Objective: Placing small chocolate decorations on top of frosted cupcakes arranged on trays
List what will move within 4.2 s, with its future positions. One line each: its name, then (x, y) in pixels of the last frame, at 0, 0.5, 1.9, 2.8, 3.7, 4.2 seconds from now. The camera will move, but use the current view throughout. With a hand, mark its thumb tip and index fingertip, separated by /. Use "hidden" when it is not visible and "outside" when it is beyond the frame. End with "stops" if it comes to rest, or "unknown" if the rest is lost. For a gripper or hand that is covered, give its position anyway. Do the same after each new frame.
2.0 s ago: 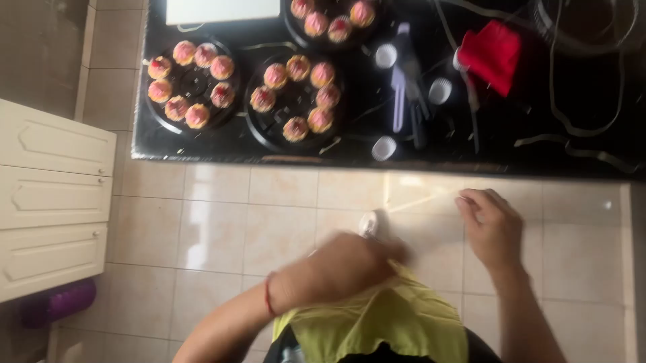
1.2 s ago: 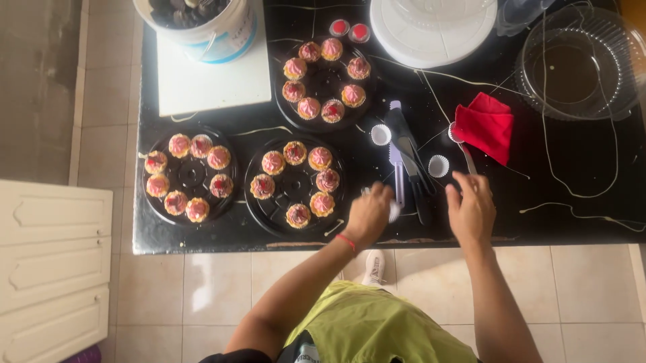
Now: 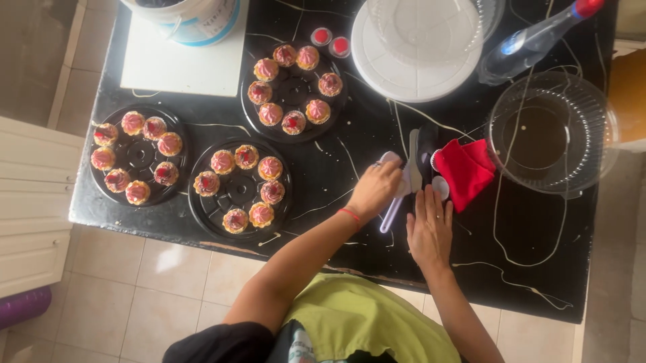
stack of white paper liners: (402, 186) (382, 183) (382, 183) (377, 179) stops
bunch of black-handled knives and utensils: (422, 171) (420, 172) (426, 184) stops
left hand: (398, 179)/(400, 176) (375, 232)/(379, 229) (147, 14)/(144, 30) (40, 186)/(51, 182) (182, 20)/(176, 13) (298, 206)/(302, 190)
right hand: (408, 213)/(419, 192) (397, 231)/(393, 218) (340, 241)/(344, 230) (370, 188)/(369, 189) (337, 218)/(327, 216) (341, 232)/(347, 219)

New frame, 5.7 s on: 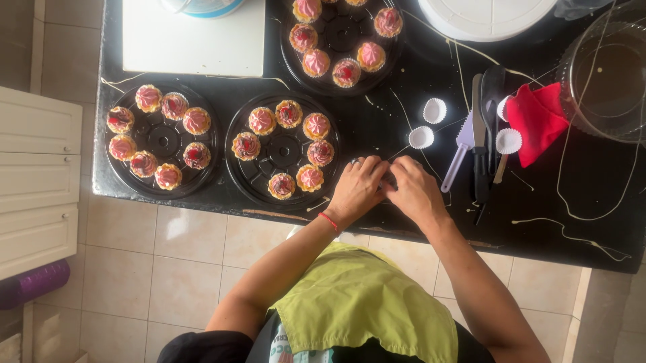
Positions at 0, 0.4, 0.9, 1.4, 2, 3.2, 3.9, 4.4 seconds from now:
white paper liner: (387, 183) (387, 181) (321, 180) (245, 179) stops
striped round chocolate: (388, 179) (388, 178) (321, 179) (244, 181) (246, 174) stops
left hand: (387, 188)/(385, 168) (385, 187)/(385, 166) (386, 188)/(387, 167) (251, 191)/(240, 171) (212, 145)/(196, 121) (310, 146)/(324, 127) (377, 204)/(380, 197) (381, 202)/(388, 164)
right hand: (384, 187)/(391, 175) (383, 185)/(394, 171) (387, 185)/(393, 169) (363, 194)/(364, 181) (352, 192)/(355, 178) (403, 158)/(411, 165) (377, 214)/(384, 195) (380, 199)/(392, 184)

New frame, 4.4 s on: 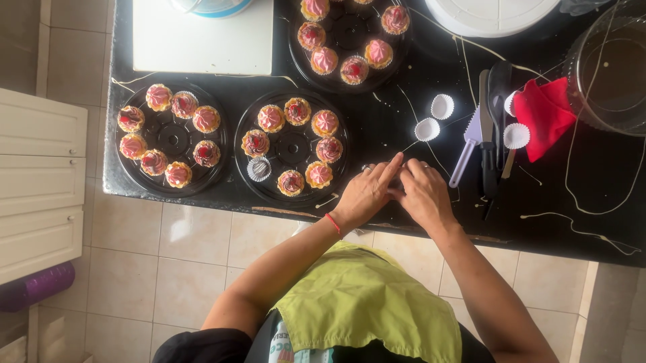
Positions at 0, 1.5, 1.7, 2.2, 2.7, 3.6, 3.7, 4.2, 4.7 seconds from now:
dark chocolate in paper liner: hidden (302, 119) (319, 101) (272, 92) (269, 96) (278, 110) stops
left hand: (391, 196)/(398, 156) (241, 133)/(230, 101) (276, 123)/(267, 84) (272, 129)/(263, 79) (268, 125)/(247, 79) (278, 124)/(277, 86) (285, 130)/(289, 89) (293, 127)/(302, 94) (288, 205)/(285, 163)
right hand: (389, 193)/(402, 177) (302, 130)/(298, 107) (318, 112)/(315, 87) (269, 101)/(269, 86) (268, 105)/(273, 94) (306, 105)/(295, 79) (318, 116)/(308, 81) (329, 121)/(316, 91) (344, 181)/(345, 142)

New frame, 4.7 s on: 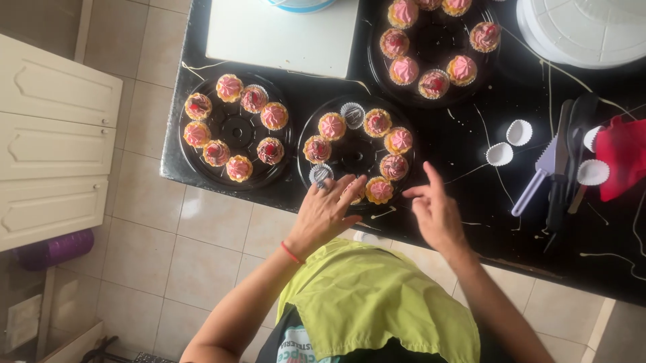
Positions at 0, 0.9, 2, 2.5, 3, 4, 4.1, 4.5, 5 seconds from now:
stack of white paper liners: (499, 154) (499, 154) (493, 166) (488, 175) (480, 171) stops
white chocolate in paper liner: hidden hidden hidden hidden (470, 207) (454, 209) (455, 208) (457, 206) (454, 201)
left hand: (354, 217)/(364, 177) (351, 207)/(366, 166) outside outside (430, 211)/(443, 185) (448, 215)/(456, 196) (448, 216)/(457, 196) (444, 226)/(455, 196) (389, 236)/(393, 220)
right hand: (419, 202)/(426, 162) (421, 177)/(436, 137) (495, 176)/(495, 180) (486, 188)/(492, 190) (455, 228)/(462, 216) (462, 206)/(466, 202) (463, 205)/(466, 200) (467, 209)/(472, 192) (447, 210)/(457, 193)

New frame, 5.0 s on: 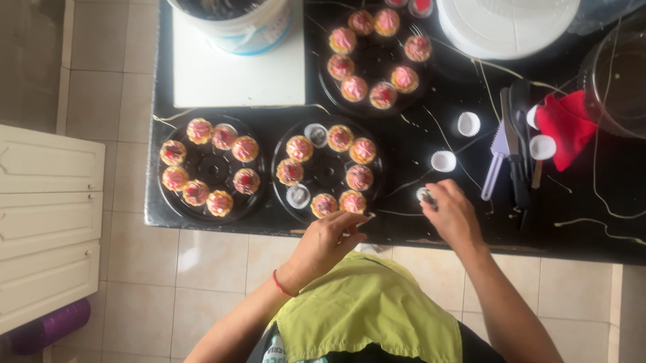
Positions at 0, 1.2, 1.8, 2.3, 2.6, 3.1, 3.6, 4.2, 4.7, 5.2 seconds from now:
white chocolate in paper liner: (426, 196) (403, 32) stops
dark chocolate in paper liner: hidden hidden hidden hidden (424, 188) (438, 194) (416, 195) (416, 196) (416, 194) (414, 181)
left hand: (364, 237)/(365, 221) (324, 199)/(326, 194) (214, 32)/(215, 41) (229, 4)/(233, 6) (229, 3)/outside (434, 193)/(443, 191) (404, 210)/(419, 171) (408, 210)/(413, 185) (406, 214)/(412, 179) (383, 232)/(383, 207)
right hand: (422, 205)/(427, 188) (398, 45)/(416, 35) (450, 178)/(442, 165) (444, 169)/(449, 173) (426, 194)/(431, 194) (443, 203)/(431, 189) (415, 205)/(419, 187) (423, 201)/(423, 191) (418, 209)/(420, 181) (412, 185)/(413, 170)

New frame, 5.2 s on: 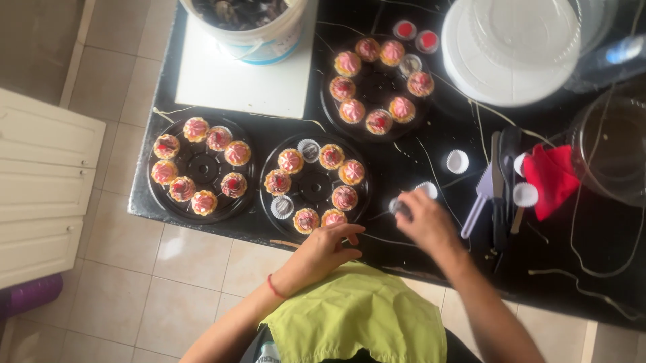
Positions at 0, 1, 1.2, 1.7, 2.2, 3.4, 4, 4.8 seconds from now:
dark chocolate in paper liner: (400, 208) (371, 72) stops
dark chocolate in paper liner: hidden hidden hidden hidden (412, 228) (407, 232) (405, 231) (389, 212)
left hand: (360, 254)/(363, 230) (230, 17)/(228, 2) outside (231, 18)/(234, 8) (367, 250)/(377, 252) (410, 246)/(407, 221) (409, 242)/(408, 220) (307, 266)/(308, 263)
right hand: (398, 212)/(400, 197) (424, 178)/(427, 173) (436, 225)/(436, 214) (439, 201)/(432, 203) (418, 236)/(416, 235) (414, 236)/(415, 227) (409, 233)/(409, 226) (382, 219)/(385, 203)

